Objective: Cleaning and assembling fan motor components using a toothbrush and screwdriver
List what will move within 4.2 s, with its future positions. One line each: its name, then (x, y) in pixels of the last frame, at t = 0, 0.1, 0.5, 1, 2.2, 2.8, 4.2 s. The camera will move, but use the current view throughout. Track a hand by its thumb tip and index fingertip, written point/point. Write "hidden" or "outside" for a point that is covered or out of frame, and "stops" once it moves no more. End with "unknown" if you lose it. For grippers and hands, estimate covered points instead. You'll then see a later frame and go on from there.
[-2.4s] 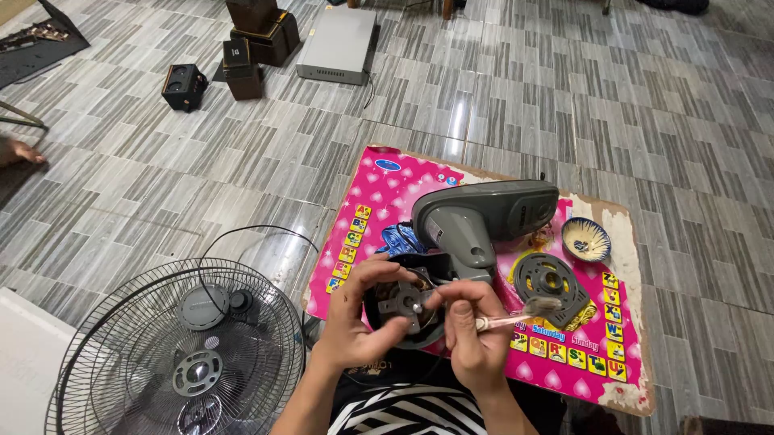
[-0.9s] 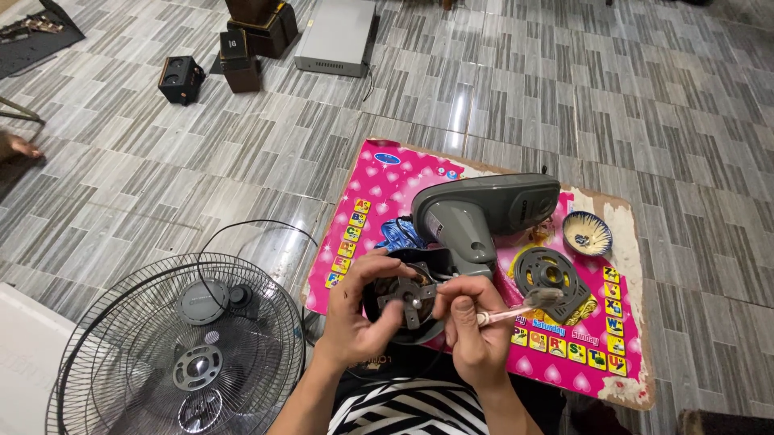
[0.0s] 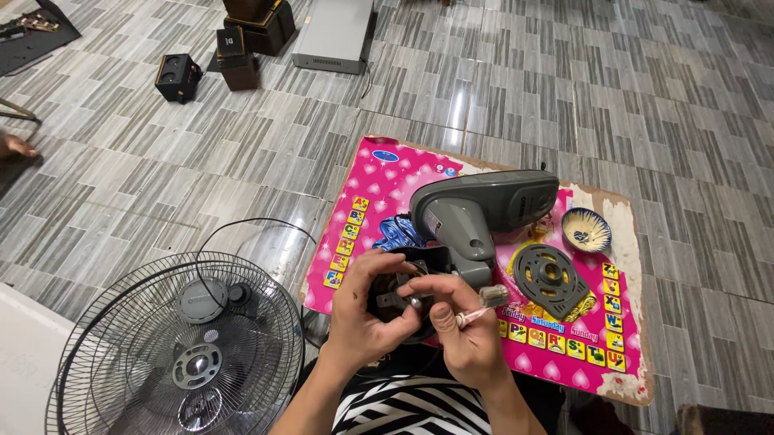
pink and white toothbrush: (474, 313) (475, 313) (476, 312) (485, 311) (450, 313) (458, 287) (427, 291)
left hand: (411, 308)/(399, 258) (413, 309)/(399, 258) (414, 305)/(399, 256) (408, 312)/(397, 261) (426, 331)/(394, 259) (412, 320)/(386, 263) (411, 324)/(383, 294)
right hand: (433, 305)/(414, 287) (434, 305)/(414, 287) (435, 305)/(412, 286) (441, 304)/(419, 283) (469, 352)/(458, 308) (477, 329)/(460, 291) (454, 341)/(429, 293)

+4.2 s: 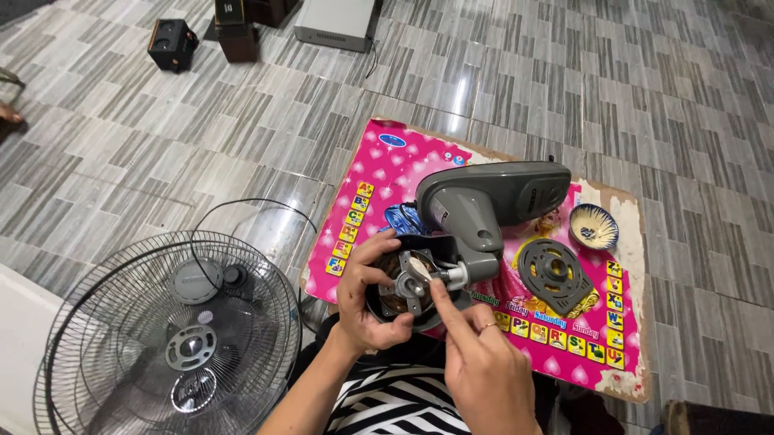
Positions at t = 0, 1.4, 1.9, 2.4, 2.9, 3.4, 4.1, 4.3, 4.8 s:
pink and white toothbrush: (432, 282) (419, 307) (436, 319) (464, 329) (450, 309) (446, 311) (440, 299) (440, 327) (432, 321)
grey fan motor housing with attached base: (411, 282) (408, 279) (418, 283) (427, 291) (414, 283) (417, 283) (421, 286) (413, 281) (412, 277)
left hand: (416, 315)/(389, 283) (405, 310)/(377, 260) (418, 317)/(394, 271) (427, 324)/(402, 277) (412, 314)/(388, 267) (417, 313)/(392, 268) (419, 316)/(401, 274) (410, 308)/(392, 269) (410, 307)/(391, 268)
right hand: (457, 332)/(435, 284) (461, 339)/(426, 305) (474, 346)/(442, 321) (496, 369)/(473, 340) (472, 350)/(454, 317) (470, 353)/(450, 319) (465, 346)/(443, 306) (464, 366)/(445, 336) (467, 372)/(440, 333)

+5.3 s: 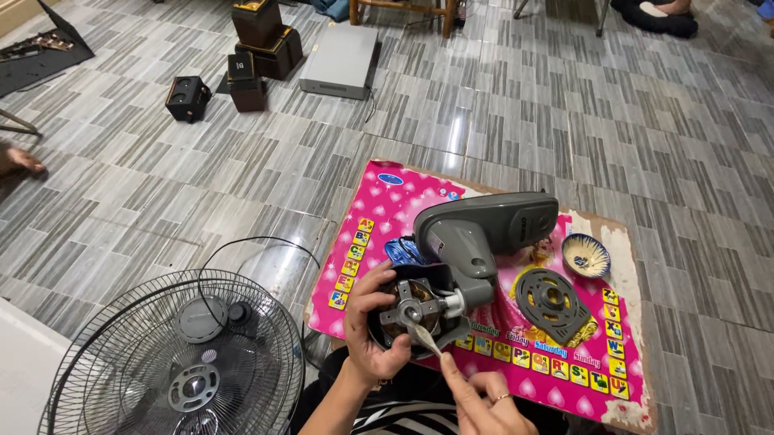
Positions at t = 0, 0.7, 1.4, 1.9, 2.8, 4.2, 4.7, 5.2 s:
pink and white toothbrush: (437, 350) (441, 344) (443, 353) (422, 353) (480, 374) (456, 331) (463, 324) (465, 318)
grey fan motor housing with attached base: (414, 307) (419, 313) (423, 318) (420, 315) (429, 328) (422, 317) (420, 310) (419, 307)
left hand: (412, 335)/(392, 299) (418, 345)/(399, 305) (424, 351)/(404, 309) (420, 352)/(400, 308) (424, 353)/(391, 286) (418, 334)/(389, 269) (419, 332)/(385, 263) (420, 329)/(386, 260)
right hand: (467, 395)/(446, 363) (460, 385)/(449, 337) (464, 404)/(447, 358) (444, 400)/(425, 359) (508, 429)/(485, 379) (476, 392)/(458, 340) (482, 379)/(467, 329) (468, 369)/(466, 324)

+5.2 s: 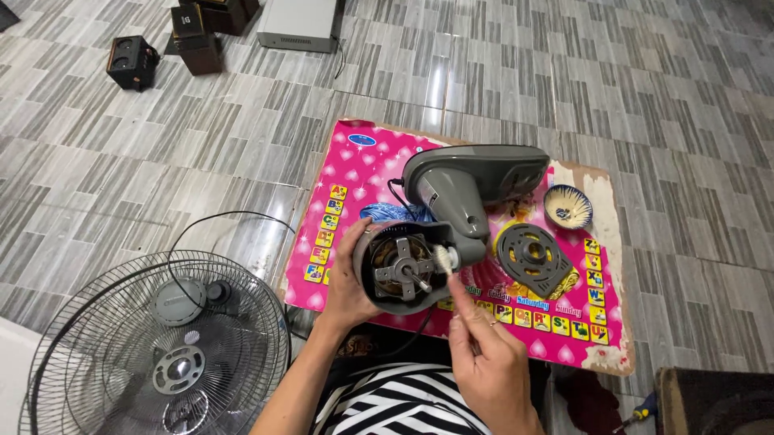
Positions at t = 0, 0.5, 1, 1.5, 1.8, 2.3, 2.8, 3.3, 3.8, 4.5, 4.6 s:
pink and white toothbrush: (451, 275) (461, 275) (466, 274) (473, 285) (403, 317) (397, 316) (409, 300) (409, 293) (404, 306) (446, 251) (448, 264)
right hand: (456, 325)/(452, 282) (461, 321)/(460, 283) (460, 323)/(466, 280) (468, 329)/(476, 292) (421, 363)/(410, 326) (417, 356)/(402, 319) (418, 340)/(411, 305) (415, 333)/(410, 297) (420, 349)/(409, 313) (470, 256)/(459, 248) (470, 267)/(461, 262)

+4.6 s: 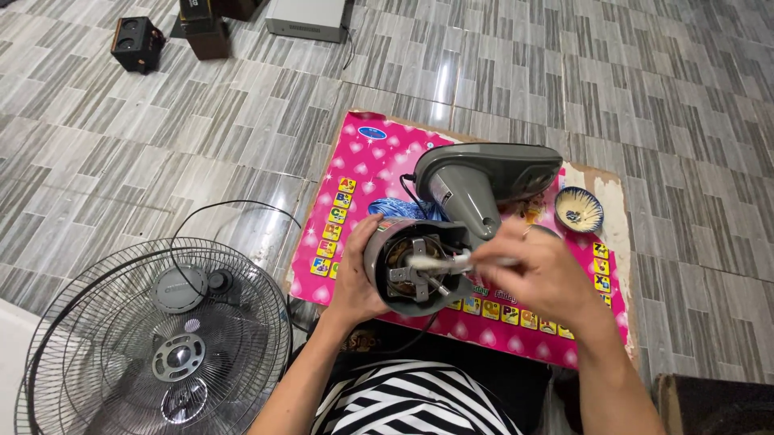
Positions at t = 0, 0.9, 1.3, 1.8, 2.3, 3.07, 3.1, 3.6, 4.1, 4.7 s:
pink and white toothbrush: (460, 263) (466, 235) (461, 236) (457, 263) (452, 260) (481, 276) (476, 278) (465, 279) (475, 278) (426, 319)
right hand: (481, 267)/(473, 263) (489, 249)/(490, 248) (483, 253)/(488, 254) (477, 275)/(485, 279) (472, 273)/(481, 274) (487, 308)/(490, 307) (489, 309)/(492, 306) (477, 311)/(479, 302) (477, 316)/(481, 281) (443, 364)/(430, 323)

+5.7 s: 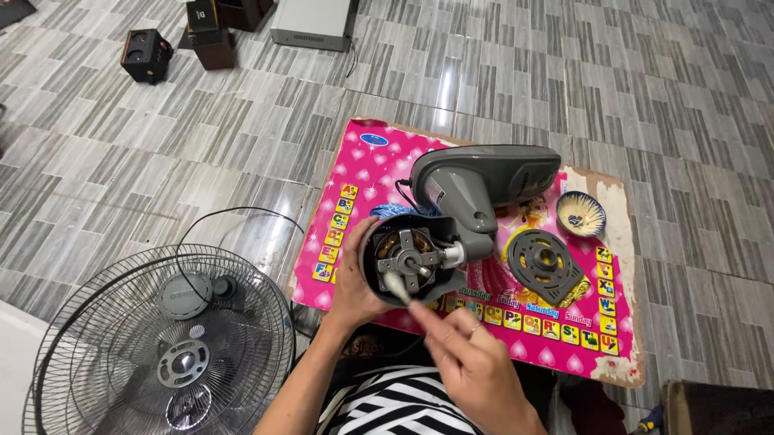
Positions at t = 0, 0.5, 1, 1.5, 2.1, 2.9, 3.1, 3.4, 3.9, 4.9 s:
pink and white toothbrush: (409, 302) (404, 287) (352, 316) (364, 283) (358, 284) (354, 293) (346, 318) (416, 341) (419, 301) (402, 276)
left hand: (415, 293)/(370, 221) (414, 290)/(370, 220) (410, 282)/(361, 220) (405, 282)/(370, 218) (406, 275)/(350, 215) (406, 281)/(346, 216) (410, 288)/(343, 219) (400, 288)/(349, 214) (412, 291)/(352, 217) (411, 289)/(358, 222)
right hand: (428, 344)/(411, 309) (419, 330)/(409, 292) (379, 348)/(359, 320) (388, 320)/(368, 290) (371, 324)/(360, 291) (367, 331)/(354, 294) (364, 364)/(346, 323) (436, 355)/(413, 316) (438, 337)/(429, 300) (418, 321)/(405, 280)

